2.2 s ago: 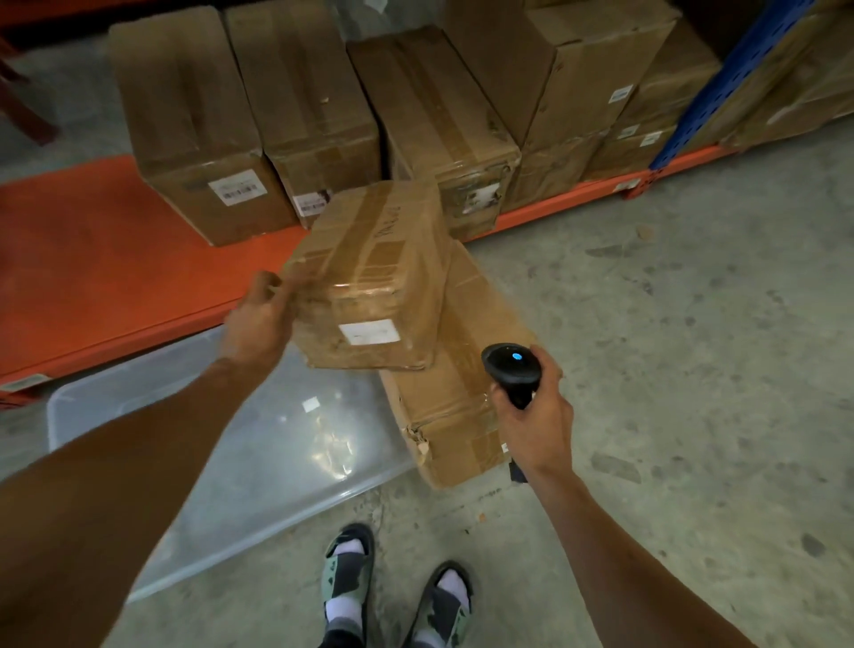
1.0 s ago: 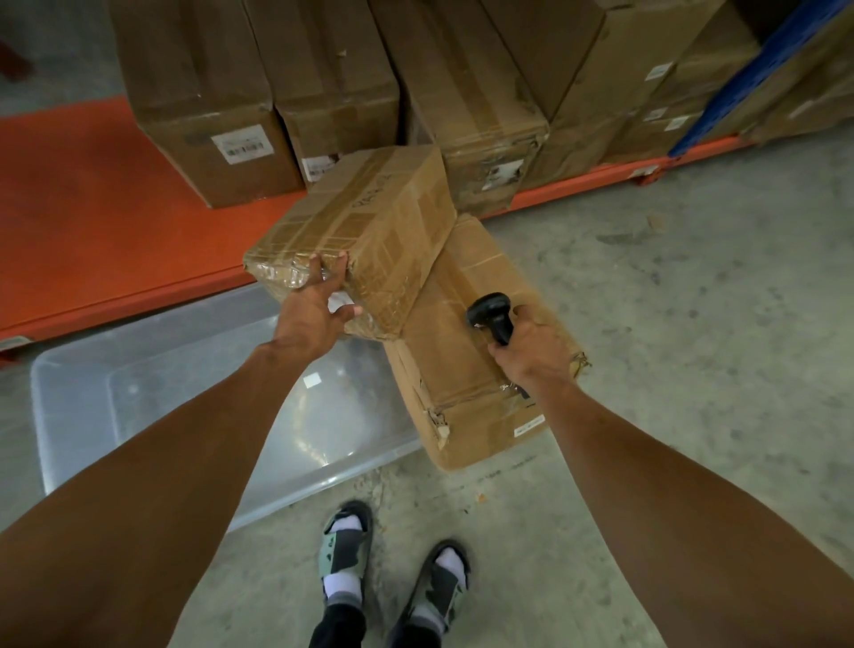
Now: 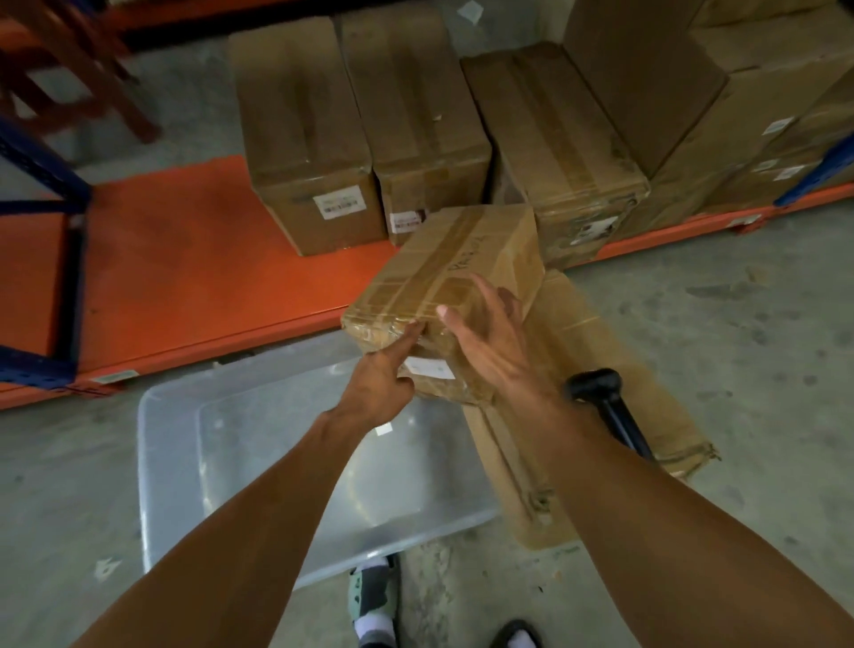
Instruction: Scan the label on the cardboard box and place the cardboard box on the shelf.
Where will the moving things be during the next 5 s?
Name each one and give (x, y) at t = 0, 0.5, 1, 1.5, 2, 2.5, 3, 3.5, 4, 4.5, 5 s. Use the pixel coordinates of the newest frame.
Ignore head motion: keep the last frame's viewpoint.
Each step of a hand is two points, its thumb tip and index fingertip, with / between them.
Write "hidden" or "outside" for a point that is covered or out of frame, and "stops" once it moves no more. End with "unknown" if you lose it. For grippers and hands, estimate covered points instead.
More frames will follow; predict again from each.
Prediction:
small taped cardboard box with handwriting: (447, 291) (428, 284) (427, 284) (401, 274) hidden hidden hidden hidden hidden hidden hidden
left hand: (402, 383)/(422, 322) (392, 312)/(384, 293) (386, 314)/(377, 282) (369, 251)/(352, 240) unknown
right hand: (437, 307)/(470, 270) (427, 317)/(452, 292) (425, 308)/(458, 282) (443, 278)/(474, 253) unknown

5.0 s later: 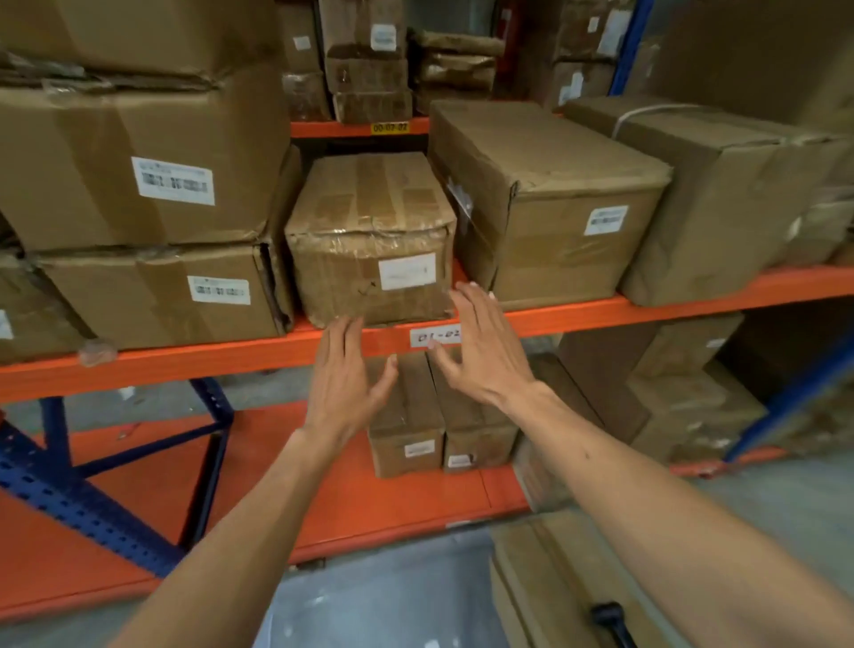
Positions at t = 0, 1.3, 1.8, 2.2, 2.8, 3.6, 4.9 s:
flat cardboard box with slanted label: (567, 581) (567, 581) (567, 581) (608, 627) (591, 614) (583, 603) (545, 618)
black handheld barcode scanner: (614, 625) (624, 638) outside outside outside outside outside
left hand: (390, 357)/(356, 324) outside outside outside outside outside/(581, 633) outside
right hand: (434, 343)/(455, 295) outside/(629, 603) outside outside outside outside outside

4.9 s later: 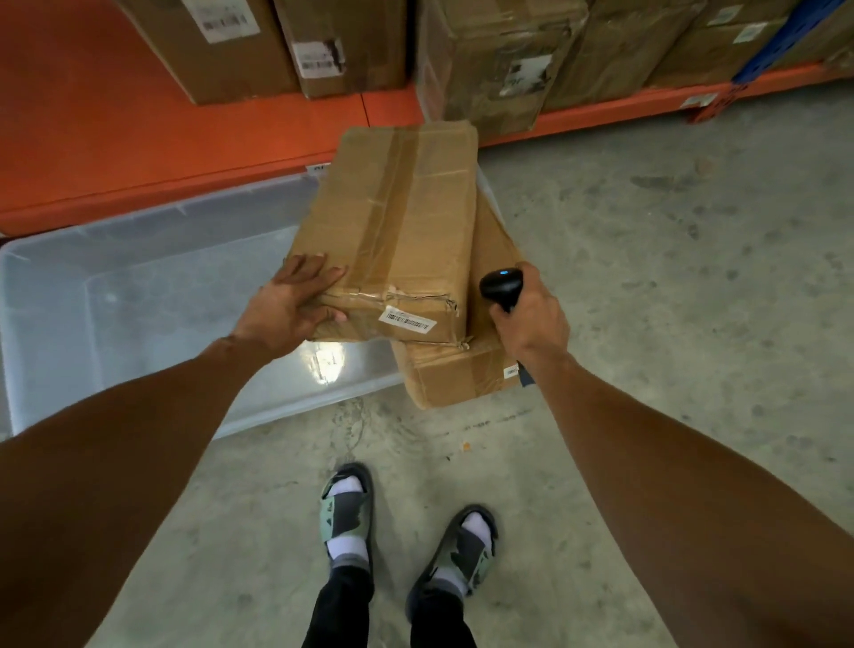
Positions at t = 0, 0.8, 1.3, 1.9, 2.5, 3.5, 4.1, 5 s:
flat cardboard box with slanted label: (394, 234) (378, 225) (371, 230) (368, 227) outside hidden hidden hidden
black handheld barcode scanner: (506, 297) (515, 318) stops
left hand: (343, 314)/(338, 268) (336, 316)/(334, 268) (332, 283)/(318, 249) (322, 246)/(303, 226) unknown
right hand: (494, 305)/(520, 267) (388, 286)/(432, 252) (392, 280)/(427, 248) (410, 260)/(428, 233) unknown

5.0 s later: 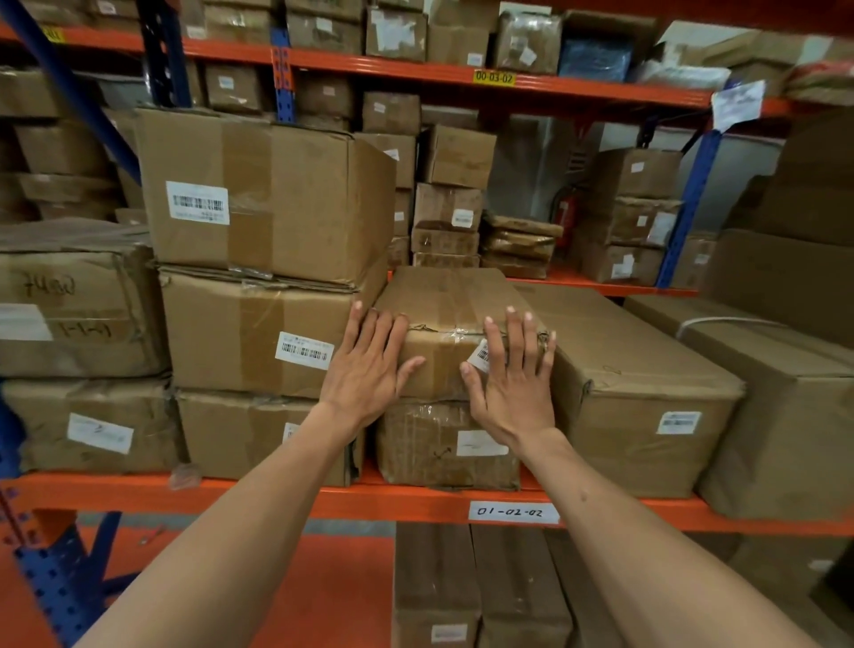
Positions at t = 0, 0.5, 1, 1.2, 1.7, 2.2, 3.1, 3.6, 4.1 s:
left hand: (419, 355)/(393, 319) (448, 448)/(414, 406) outside outside outside outside outside outside outside
right hand: (468, 368)/(492, 321) (519, 460)/(546, 407) outside outside outside outside outside outside outside

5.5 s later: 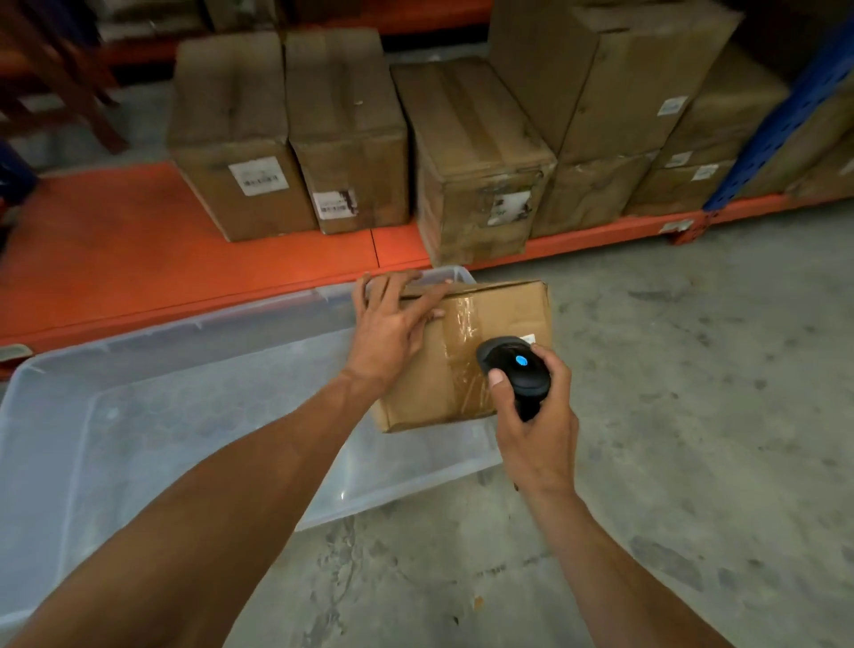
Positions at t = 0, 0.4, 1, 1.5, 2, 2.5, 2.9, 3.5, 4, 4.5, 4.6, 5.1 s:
large cardboard box with barcode label: (460, 354) (466, 352) (446, 326) (412, 302) (423, 289) (426, 282) (428, 282) (422, 294) (422, 282) (439, 292) (441, 297) (443, 302)
black handheld barcode scanner: (519, 377) (556, 355) (539, 356) (416, 331) (439, 382) (411, 387) (416, 413) (441, 422) stops
left hand: (434, 309)/(442, 284) (448, 366)/(457, 304) (449, 408)/(430, 306) (368, 283)/(379, 239) (404, 291)/(373, 206) (402, 289)/(375, 209) (400, 289)/(378, 213) (404, 306)/(376, 230) (399, 244)/(369, 236) (432, 301)/(360, 230) (432, 303)/(371, 250) (380, 252)/(361, 264)
right hand: (493, 376)/(526, 348) (540, 348)/(571, 326) (525, 345)/(561, 319) (401, 319)/(427, 286) (422, 385)/(439, 354) (410, 396)/(409, 362) (429, 420)/(421, 395) (441, 272)/(448, 252) (437, 243)/(477, 211) (458, 305)/(506, 206) (458, 300)/(502, 218) (478, 227)/(501, 236)

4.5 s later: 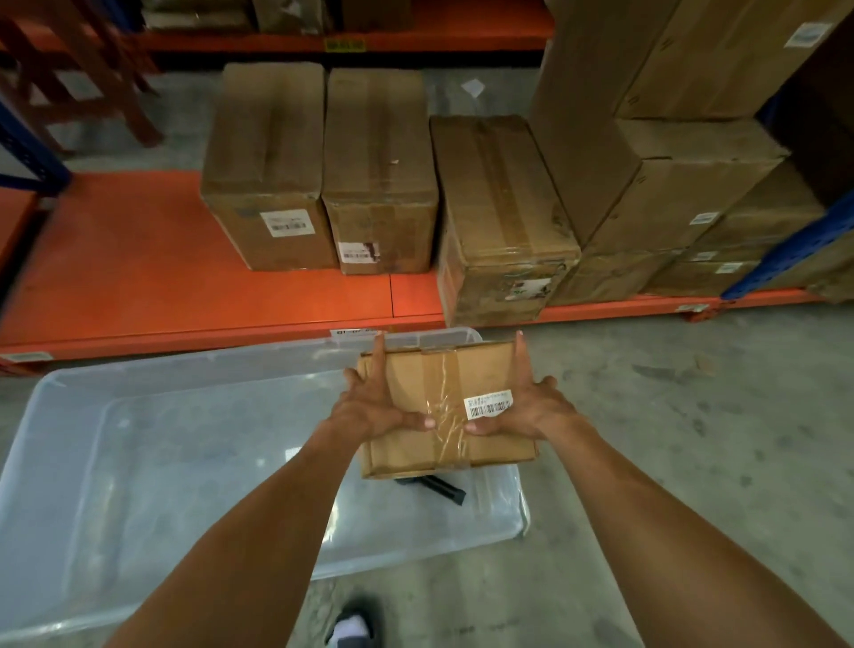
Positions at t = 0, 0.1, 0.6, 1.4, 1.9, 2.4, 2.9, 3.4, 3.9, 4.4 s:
large cardboard box with barcode label: (447, 408) (449, 411) (450, 411) (464, 428) (482, 388) hidden hidden hidden hidden hidden
left hand: (439, 428)/(380, 335) (439, 429)/(388, 351) (396, 353)/(377, 357) (428, 411)/(392, 397) (390, 339)/(322, 296) unknown
right hand: (464, 435)/(523, 333) (465, 431)/(518, 340) (493, 344)/(515, 353) (511, 398)/(522, 373) (619, 321)/(618, 256) unknown

